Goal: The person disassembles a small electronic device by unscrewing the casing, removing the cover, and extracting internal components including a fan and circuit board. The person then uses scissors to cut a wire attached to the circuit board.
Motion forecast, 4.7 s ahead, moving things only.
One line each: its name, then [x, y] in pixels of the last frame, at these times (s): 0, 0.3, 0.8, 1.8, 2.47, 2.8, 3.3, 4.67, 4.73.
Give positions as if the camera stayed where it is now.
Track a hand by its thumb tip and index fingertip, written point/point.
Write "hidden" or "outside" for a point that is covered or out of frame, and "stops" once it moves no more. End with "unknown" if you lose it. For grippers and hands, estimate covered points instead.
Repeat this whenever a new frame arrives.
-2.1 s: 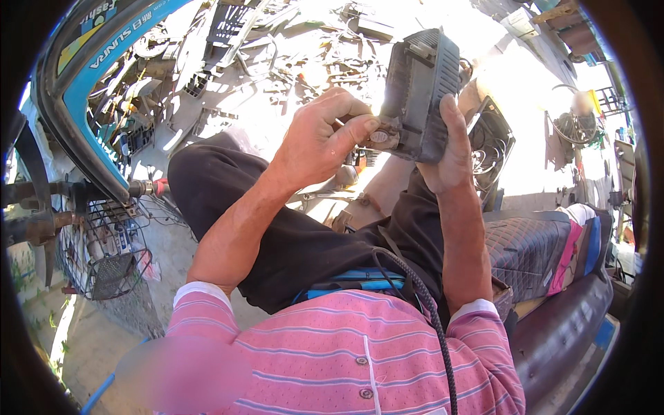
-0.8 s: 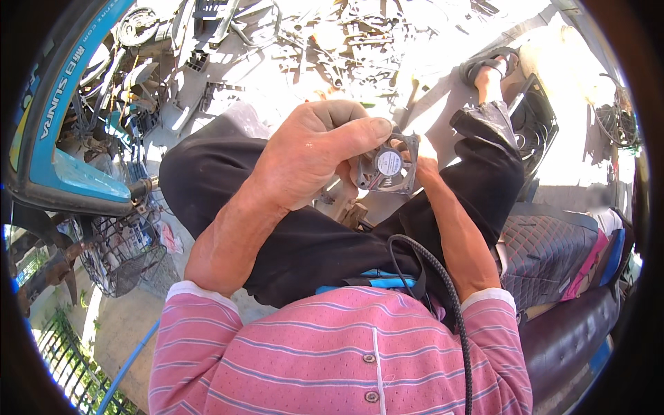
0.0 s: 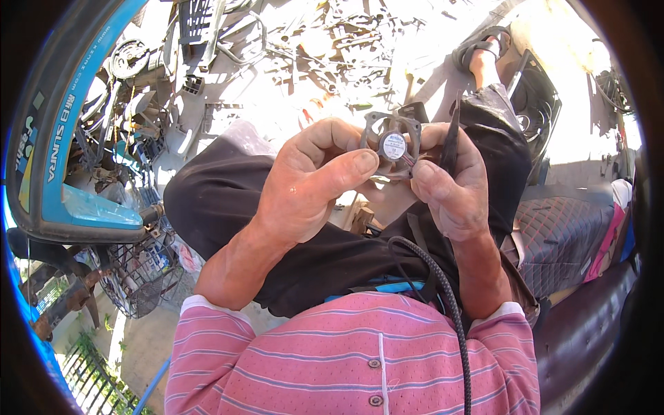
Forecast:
small square cooling fan: [392, 146] [398, 152] [399, 154] [391, 147] [390, 142] [388, 141] [386, 140] stops
black pointed tweezers: [450, 143] [459, 141] [458, 134] [444, 115] [439, 112] [438, 110] [436, 109] stops
left hand: [360, 151]/[369, 149] [362, 158]/[372, 152] [375, 164]/[384, 154] [366, 160]/[384, 149] [366, 154]/[383, 137] [363, 154]/[381, 139] [362, 152]/[376, 136] stops
right hand: [420, 169]/[418, 140] [426, 176]/[426, 145] [437, 163]/[426, 138] [432, 148]/[418, 126] [429, 142]/[414, 122] [426, 144]/[414, 120] [422, 143]/[410, 119] [417, 138]/[408, 117] [418, 138]/[407, 116]

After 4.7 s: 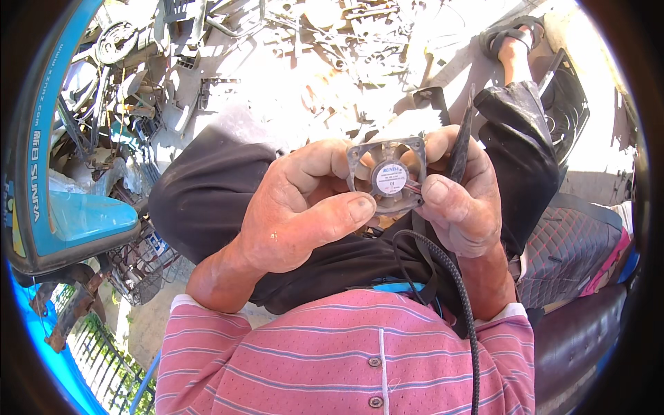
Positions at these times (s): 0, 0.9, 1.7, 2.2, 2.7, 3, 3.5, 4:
small square cooling fan: [388, 176] [387, 174] [368, 177] [355, 196] [327, 242] [318, 256] [341, 252] [388, 268]
black pointed tweezers: [461, 141] [460, 140] [445, 149] [429, 171] [399, 221] [387, 239] [409, 247] [461, 308]
left hand: [357, 199]/[381, 158] [355, 195]/[380, 153] [372, 183]/[364, 159] [307, 136]/[341, 171] [284, 188]/[320, 219] [270, 204]/[313, 233] [252, 202]/[320, 209] [376, 235]/[380, 180]
right hand: [435, 186]/[426, 147] [432, 183]/[424, 143] [403, 184]/[403, 153] [393, 205]/[390, 172] [364, 254]/[361, 215] [355, 272]/[355, 232] [381, 275]/[371, 238] [438, 304]/[389, 250]

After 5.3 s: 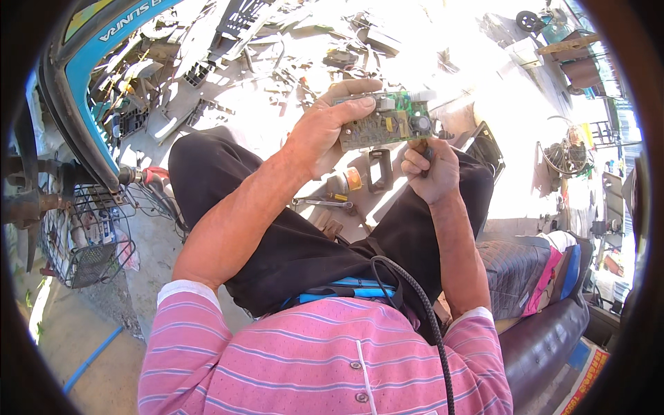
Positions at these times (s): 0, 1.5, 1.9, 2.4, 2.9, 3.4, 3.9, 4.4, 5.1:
black pointed tweezers: [426, 158] hidden hidden hidden hidden hidden [408, 128] [426, 120] [389, 126]
green circuit board: [385, 119] [399, 109] [400, 111] [398, 112] [392, 113] [392, 119] [377, 103] [380, 133] [371, 150]
left hand: [369, 102]/[380, 90] [366, 113]/[370, 109] [371, 118]/[372, 114] [373, 119]/[372, 118] [369, 114]/[368, 114] [373, 123]/[368, 107] [365, 108]/[368, 104] [361, 110]/[364, 119] [350, 110]/[355, 128]
right hand: [431, 136]/[419, 137] [397, 128]/[389, 106] [396, 130]/[391, 106] [396, 131]/[391, 108] [394, 129]/[386, 110] [398, 124]/[385, 112] [398, 119]/[388, 115] [407, 123]/[408, 123] [385, 137]/[368, 130]

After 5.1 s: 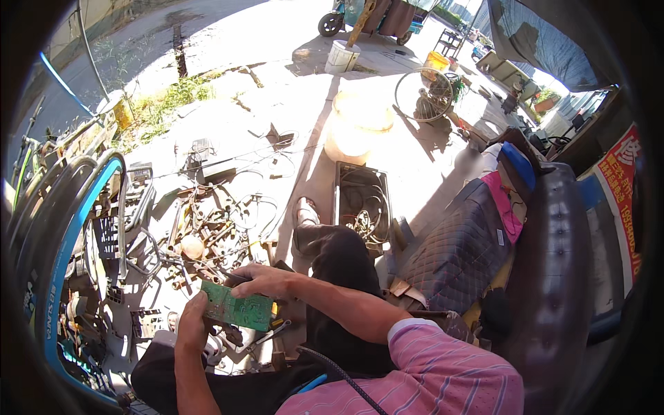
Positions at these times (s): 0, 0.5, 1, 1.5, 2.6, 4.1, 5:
black pointed tweezers: [234, 279] [234, 278] [233, 271] [243, 272] [247, 267] [262, 236] [389, 169]
green circuit board: [237, 306] [230, 302] [231, 298] [232, 290] [239, 296] [242, 259] [354, 177]
red-handled scissors: hidden hidden hidden hidden hidden [218, 338] [220, 255]
left hand: [200, 292]/[216, 298] [220, 301]/[211, 287] [218, 291]/[213, 285] [222, 287]/[220, 287] [215, 312]/[214, 310] [218, 334]/[221, 334] [229, 252]/[233, 253]
right hand: [233, 295]/[227, 291] [228, 292]/[227, 290] [227, 289]/[229, 289] [230, 288]/[236, 277] [237, 282]/[239, 285] [244, 245]/[249, 254] [369, 167]/[367, 175]

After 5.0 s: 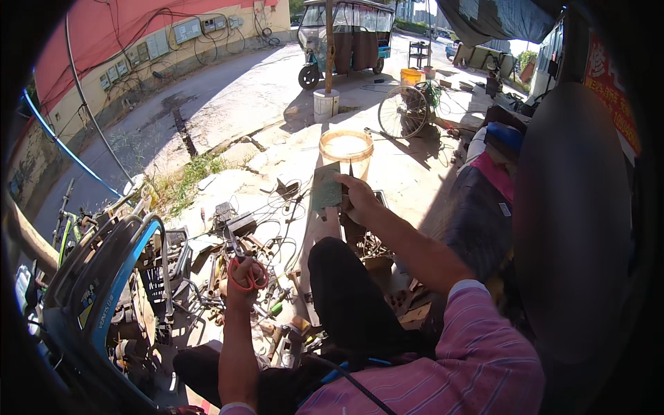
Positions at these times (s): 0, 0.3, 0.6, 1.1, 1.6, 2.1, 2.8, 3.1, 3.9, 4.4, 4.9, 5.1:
black pointed tweezers: [351, 173] [381, 192] hidden hidden hidden hidden hidden hidden [378, 205] stops
green circuit board: [327, 187] [359, 207] [361, 206] [362, 207] [363, 208] [361, 206] [361, 206] [362, 208] stops
red-handled scissors: [243, 262] [310, 225] [346, 228] [351, 227] [352, 227] [352, 226] [352, 229] stops
left hand: [249, 259]/[252, 260] [323, 237]/[318, 223] [345, 244]/[340, 225] [349, 243]/[345, 228] [349, 235]/[345, 228] [350, 232]/[347, 227] [346, 239]/[346, 232] stops
right hand: [334, 177]/[336, 183] [368, 196]/[367, 201] [373, 199]/[369, 203] [375, 198]/[372, 203] [373, 199]/[371, 204] [370, 201]/[367, 203] [368, 204]/[366, 205] [367, 205]/[365, 207] [367, 207]/[367, 209] stops

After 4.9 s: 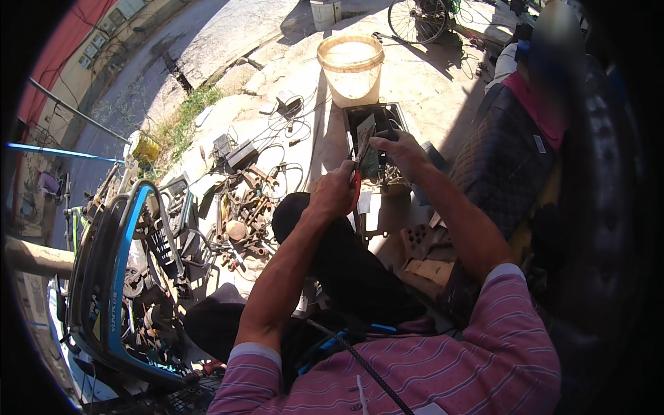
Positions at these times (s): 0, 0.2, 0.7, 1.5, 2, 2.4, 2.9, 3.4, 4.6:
black pointed tweezers: [387, 135] [387, 135] [402, 133] [407, 112] [405, 110] [398, 118] [392, 121] [410, 114] [413, 115]
green circuit board: [367, 143] [368, 142] [384, 140] [389, 127] [391, 125] [391, 132] [390, 138] [396, 138] [403, 141]
red-handled scissors: [358, 167] [360, 167] [367, 161] [336, 161] [335, 165] [354, 175] [352, 173] [348, 176] [349, 181]
left hand: [353, 183]/[350, 170] [354, 183]/[351, 171] [371, 176]/[366, 168] [350, 158]/[343, 150] [347, 164]/[347, 154] [364, 195]/[361, 170] [359, 191]/[354, 166] [351, 195]/[347, 169] [343, 195]/[343, 175]
right hand: [373, 141]/[373, 143] [372, 141]/[373, 143] [386, 136]/[388, 138] [403, 117]/[388, 125] [403, 115]/[383, 120] [399, 123]/[383, 129] [394, 126]/[374, 134] [406, 123]/[401, 125] [412, 124]/[404, 128]

